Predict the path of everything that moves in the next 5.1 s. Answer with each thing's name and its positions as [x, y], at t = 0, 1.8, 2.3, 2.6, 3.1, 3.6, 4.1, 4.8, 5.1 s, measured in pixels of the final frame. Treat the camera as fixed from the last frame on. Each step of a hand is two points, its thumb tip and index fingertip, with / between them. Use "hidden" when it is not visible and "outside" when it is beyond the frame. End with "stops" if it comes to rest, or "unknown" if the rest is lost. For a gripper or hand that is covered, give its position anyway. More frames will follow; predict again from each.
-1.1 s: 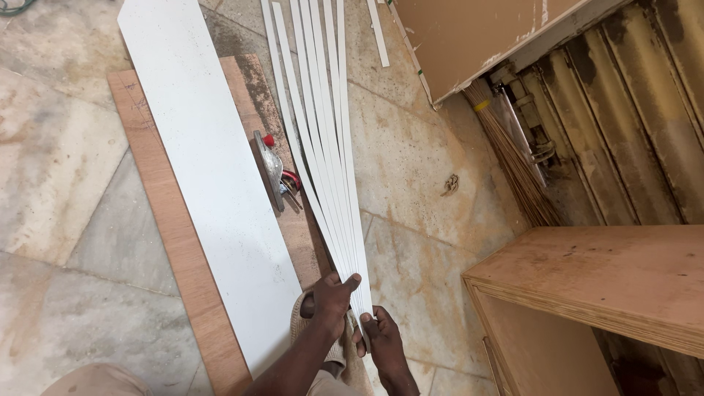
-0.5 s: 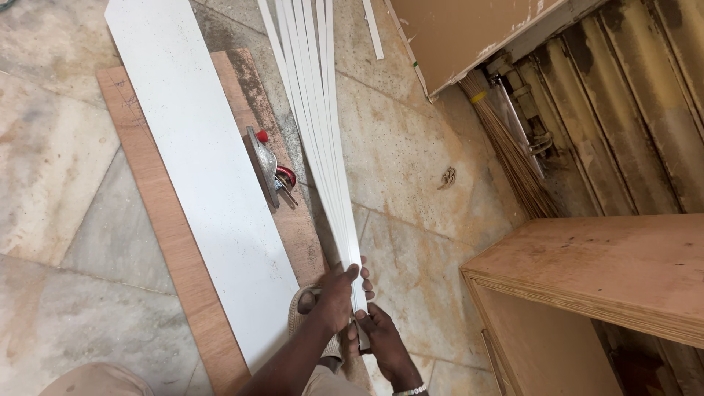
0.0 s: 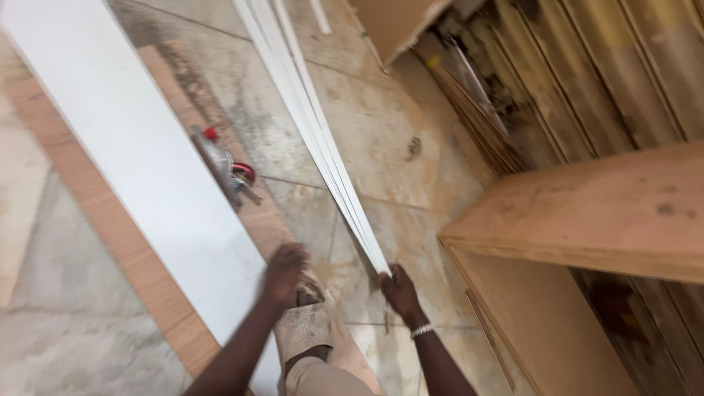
bundle of white laminate strips: [292, 82] [287, 61] [276, 72] [276, 42] [122, 17] [124, 45] [118, 42] [125, 46] [129, 46]
left hand: [302, 255]/[304, 251] [225, 230]/[187, 221] [118, 118]/[99, 105] [89, 131]/[66, 119] [199, 129]/[204, 135] [195, 140]/[185, 145] [183, 134]/[184, 142] [191, 161]/[178, 146] [196, 168]/[181, 152]
right hand: [381, 273]/[383, 274] [393, 242]/[404, 238] [390, 231]/[397, 225] [391, 180]/[401, 176] [167, 184]/[176, 176] [174, 185]/[180, 174] [185, 178]/[189, 170] [208, 176]/[201, 170] [213, 180]/[202, 176]

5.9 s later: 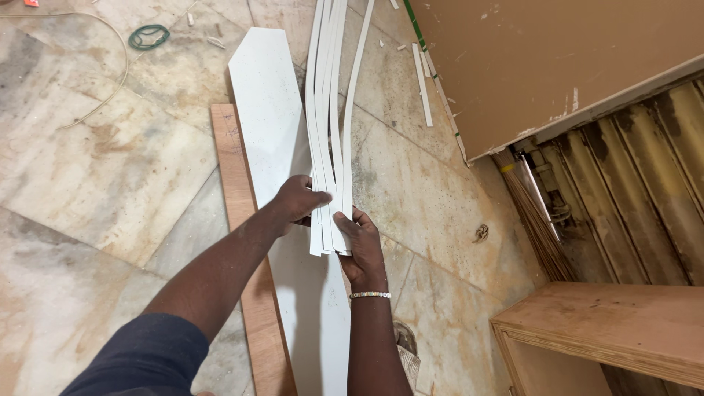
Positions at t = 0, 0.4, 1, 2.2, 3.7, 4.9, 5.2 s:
bundle of white laminate strips: [328, 105] [330, 104] [338, 103] [380, 140] [393, 112] [395, 120] [395, 120]
single white laminate strip: hidden hidden [320, 108] [333, 93] [358, 86] [288, 97] [300, 113]
left hand: [335, 198]/[318, 191] [338, 203]/[321, 190] [332, 198]/[320, 191] [330, 192]/[329, 192] [331, 146]/[332, 147] [295, 189]/[288, 183] [298, 200]/[301, 191]
right hand: [338, 214]/[340, 207] [336, 215]/[339, 207] [334, 214]/[340, 207] [406, 262]/[403, 258] [410, 240]/[411, 240] [297, 237]/[294, 232] [309, 250]/[324, 239]

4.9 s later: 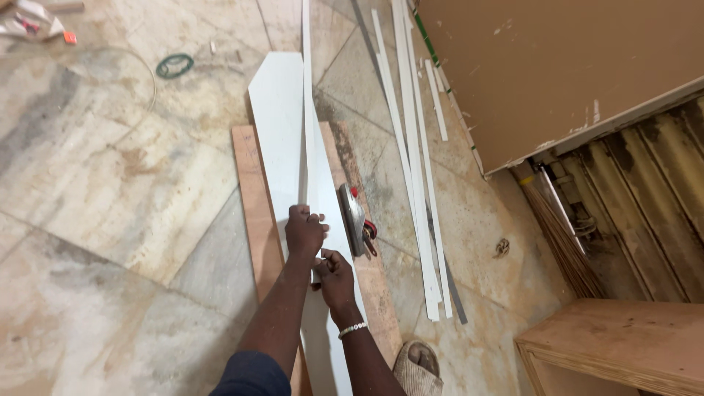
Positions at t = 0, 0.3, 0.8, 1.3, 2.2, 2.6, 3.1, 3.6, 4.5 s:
single white laminate strip: [308, 126] [319, 141] [324, 154] [322, 168] [326, 146] [330, 152] [315, 144] [321, 155] [331, 199]
metal hand plane with red knob: [355, 220] [355, 220] [355, 220] [355, 220] [352, 217] [365, 242] [365, 242] [365, 242] [357, 243]
left hand: [314, 214]/[308, 208] [318, 226]/[320, 216] [301, 242]/[300, 235] [317, 256]/[310, 249] [342, 275]/[333, 224] [350, 233]/[335, 203] [347, 237]/[333, 208] [343, 245]/[331, 210] [351, 282]/[337, 232]
right hand: [317, 261]/[314, 256] [328, 274]/[343, 262] [274, 280]/[301, 220] [277, 274]/[316, 226] [349, 211]/[359, 194] [334, 163]/[337, 157] [320, 149]/[316, 137] [351, 159]/[346, 127] [356, 229]/[356, 238]

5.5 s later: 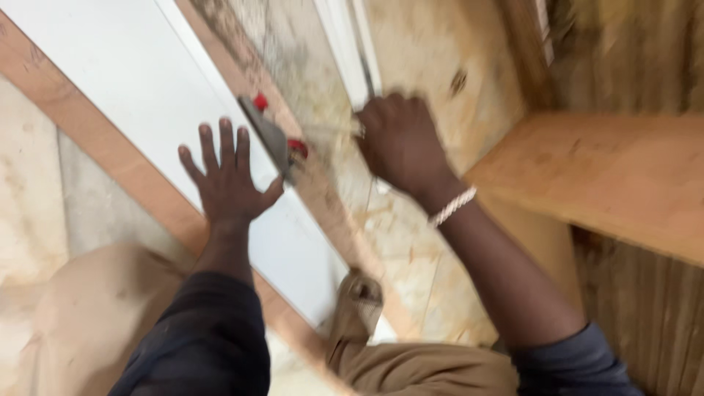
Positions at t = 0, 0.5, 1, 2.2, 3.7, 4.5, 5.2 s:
single white laminate strip: [215, 77] [237, 89] [239, 99] [247, 121] [242, 116] [269, 165] [261, 143]
metal hand plane with red knob: [271, 137] [271, 137] [271, 137] [271, 137] [271, 137] [296, 155] [302, 164]
left hand: [284, 177]/[245, 124] [293, 192]/[260, 150] [296, 187]/[269, 144] [282, 200]/[278, 174] [318, 226]/[281, 180] [323, 250]/[287, 189] [322, 235]/[284, 178]
right hand: [358, 143]/[360, 122] [312, 238]/[331, 223] [316, 222]/[330, 219] [347, 275]/[352, 271] [352, 271]/[354, 265] [313, 168]/[317, 147] [301, 169]/[300, 166]

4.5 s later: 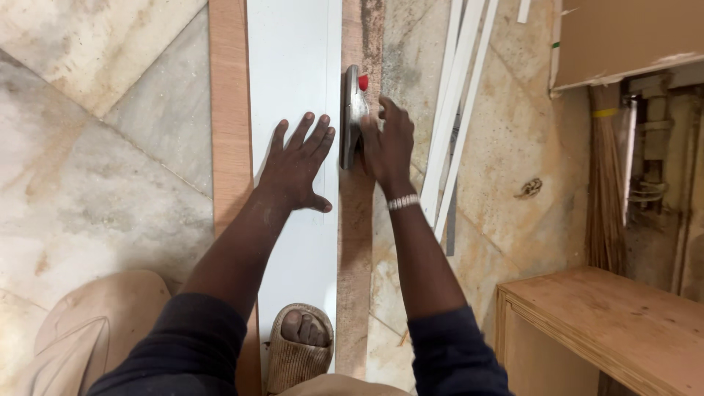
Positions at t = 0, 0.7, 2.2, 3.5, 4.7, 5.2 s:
single white laminate strip: [332, 99] [333, 89] [335, 108] [352, 63] [404, 144] outside
metal hand plane with red knob: [354, 117] [350, 137] [345, 228] [351, 240] stops
left hand: [326, 214]/[332, 132] [333, 203]/[333, 127] [328, 251]/[328, 184] [328, 243]/[333, 195] [471, 283]/[441, 246] unknown
right hand: [366, 120]/[378, 112] [350, 133]/[348, 139] [349, 214]/[348, 221] [352, 260]/[368, 253] outside [491, 125]/[473, 94]

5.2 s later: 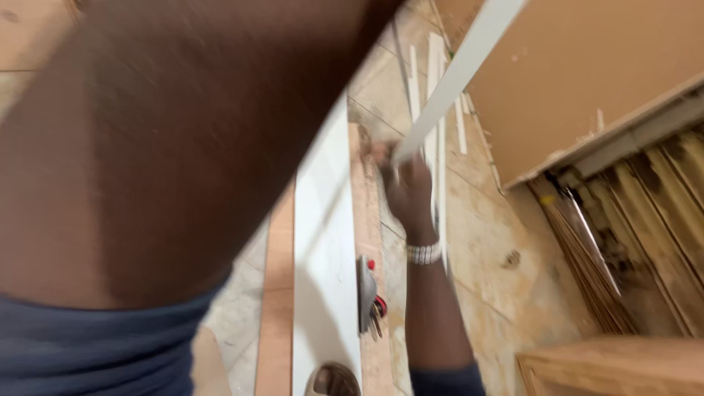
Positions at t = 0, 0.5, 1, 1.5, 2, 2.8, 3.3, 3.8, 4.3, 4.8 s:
single white laminate strip: [440, 99] [388, 121] [332, 192] [339, 188] [317, 195] [323, 209] stops
metal hand plane with red knob: [367, 294] [367, 294] [367, 294] [367, 294] [367, 294] [345, 283] [342, 238] [342, 238] [339, 228] [344, 247]
right hand: [382, 157]/[378, 154] [398, 262]/[395, 230] [328, 197]/[330, 186] [334, 217]/[332, 209] [320, 240]/[334, 223] [347, 269]/[349, 274] [342, 225]/[344, 230] [344, 229]/[343, 240] [340, 224]/[339, 232] [343, 251]/[344, 243]

